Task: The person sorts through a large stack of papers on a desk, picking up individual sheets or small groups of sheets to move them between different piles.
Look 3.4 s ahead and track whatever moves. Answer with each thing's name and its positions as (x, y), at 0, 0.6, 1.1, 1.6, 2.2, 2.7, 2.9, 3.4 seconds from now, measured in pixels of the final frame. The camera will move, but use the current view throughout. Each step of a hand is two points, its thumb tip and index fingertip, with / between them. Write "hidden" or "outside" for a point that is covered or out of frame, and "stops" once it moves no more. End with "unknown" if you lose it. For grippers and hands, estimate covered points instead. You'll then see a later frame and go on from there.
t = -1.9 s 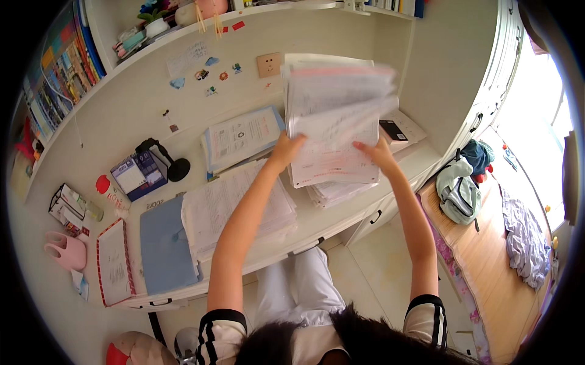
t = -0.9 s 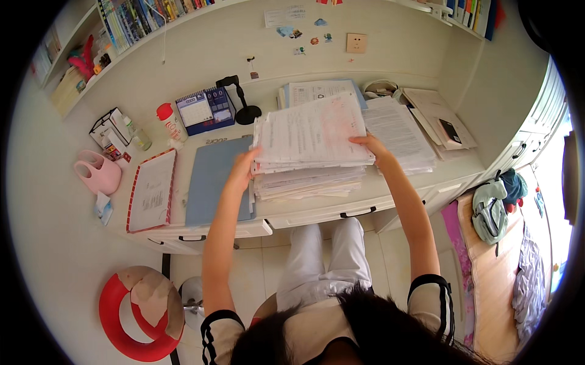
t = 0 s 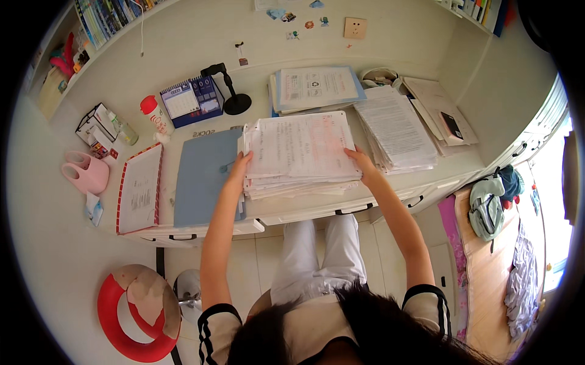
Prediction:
left hand: (253, 150)/(250, 149) (314, 123)/(306, 108) (377, 129)/(376, 131) (387, 132)/(383, 130) (376, 137)/(376, 138) (381, 126)/(379, 128) (389, 131)/(389, 136) (386, 131)/(388, 132)
right hand: (345, 149)/(343, 144) (396, 134)/(402, 123) (425, 149)/(429, 145) (428, 150)/(430, 146) (432, 161)/(429, 155) (431, 155)/(425, 154) (427, 149)/(419, 145) (436, 160)/(429, 160)

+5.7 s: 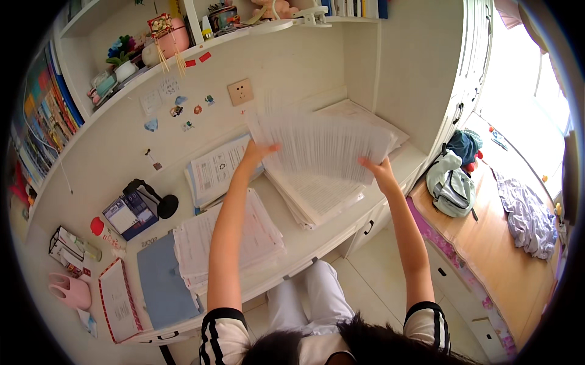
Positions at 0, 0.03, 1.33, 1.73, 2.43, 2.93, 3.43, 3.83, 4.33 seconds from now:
bundle of white papers with dense text: (322, 144) (319, 154) (219, 197) (221, 234) (223, 243) (223, 236) stops
bundle of cream text sheets: (320, 193) (320, 193) (320, 193) (320, 193) (320, 193) (320, 193) (313, 178) (312, 181) (329, 156)
left hand: (280, 144)/(273, 134) (279, 148)/(272, 137) (193, 203)/(192, 194) (199, 239)/(195, 231) (216, 248)/(209, 232) (245, 215)/(243, 200) (305, 192)/(297, 188) (299, 199)/(292, 191) (296, 202)/(296, 198)
right hand: (364, 158)/(364, 150) (363, 161)/(363, 152) (276, 185)/(276, 179) (265, 214)/(269, 207) (256, 231)/(252, 215) (280, 203)/(284, 184) (352, 185)/(359, 175) (353, 186)/(355, 191) (373, 167)/(370, 168)

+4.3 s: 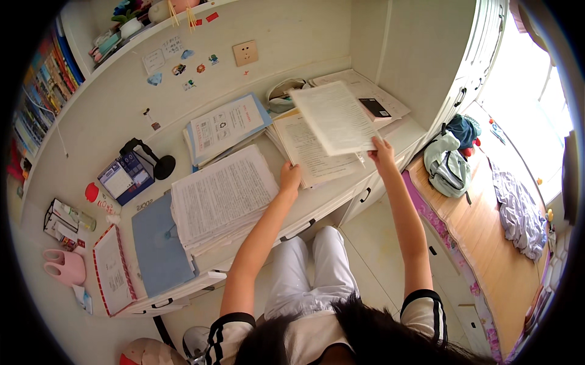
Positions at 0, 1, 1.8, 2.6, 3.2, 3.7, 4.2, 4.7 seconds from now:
bundle of cream text sheets: (335, 119) (329, 113) (231, 114) (223, 129) (223, 129) (223, 129) (223, 129) hidden
yellow calligraphy booklet: hidden (312, 168) (312, 168) (309, 140) (324, 139) (328, 157) (320, 136) (219, 116)
left hand: (297, 163)/(297, 160) (299, 131)/(296, 119) (206, 139)/(203, 135) (304, 146)/(302, 147) (307, 157)/(307, 152) (308, 171)/(297, 162) (306, 160)/(302, 152) (192, 136)/(190, 130)
right hand: (376, 135)/(372, 136) (348, 131)/(345, 125) (254, 119)/(257, 116) (338, 148)/(346, 140) (352, 143)/(357, 141) (356, 166)/(356, 174) (330, 168)/(326, 159) (261, 118)/(262, 117)

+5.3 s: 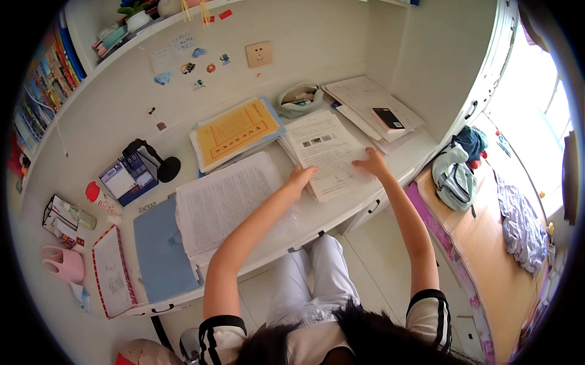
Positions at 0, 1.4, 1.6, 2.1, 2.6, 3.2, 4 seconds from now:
cream worksheet with three dark photos: (329, 153) (335, 147) (338, 145) (253, 199) (250, 188) (262, 233) (268, 213)
left hand: (317, 166)/(315, 162) (320, 161)/(311, 153) (318, 157)/(316, 150) (217, 170)/(217, 166) (205, 192)/(206, 191) (227, 247)/(226, 246) (234, 249)/(232, 247)
right hand: (354, 160)/(365, 146) (363, 157)/(367, 152) (364, 158)/(369, 151) (303, 174)/(298, 170) (313, 160)/(310, 160) (343, 120)/(337, 118) (345, 120)/(338, 118)

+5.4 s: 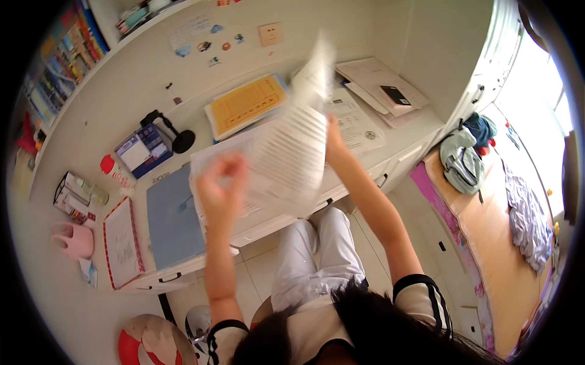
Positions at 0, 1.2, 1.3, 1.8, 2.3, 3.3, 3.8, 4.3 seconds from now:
cream worksheet with three dark photos: (291, 141) (246, 167) (246, 167) (246, 167) (246, 167) (245, 170) (227, 131) (252, 152)
cream worksheet with round stamp: (353, 123) (343, 124) (344, 125) (339, 97) (264, 141) (249, 163) (229, 131) (249, 149)
left hand: (256, 161)/(257, 159) (333, 148)/(315, 136) (328, 147)/(315, 137) (293, 147)/(290, 138) (217, 159)/(218, 152) (212, 171)/(210, 165) (191, 153)/(190, 146) (219, 164)/(215, 156)
right hand: (315, 109)/(306, 111) (375, 142)/(381, 141) (374, 146)/(375, 148) (370, 147)/(364, 141) (294, 144)/(292, 141) (297, 139)/(299, 138) (292, 129)/(288, 123) (283, 132)/(284, 125)

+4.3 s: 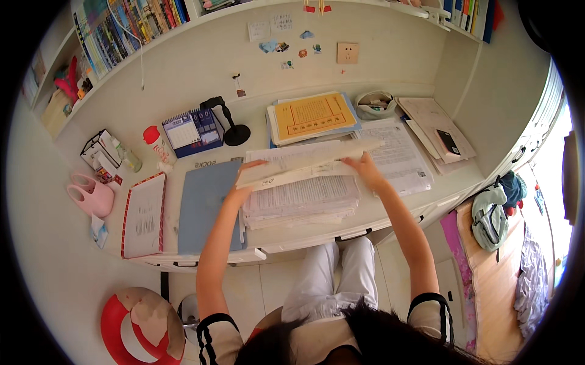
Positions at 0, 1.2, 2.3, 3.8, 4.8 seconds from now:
cream worksheet with round stamp: (308, 163) (313, 114) stops
bundle of white papers with QR code: (395, 158) (387, 156) (419, 158) (403, 151) (295, 177)
left hand: (272, 170)/(268, 160) (378, 161)/(371, 160) (385, 151)/(398, 155) (374, 152)/(370, 138) (262, 176)/(257, 169)
right hand: (343, 156)/(343, 148) (415, 169)/(419, 167) (434, 171)/(429, 166) (422, 171)/(424, 161) (331, 171)/(333, 166)

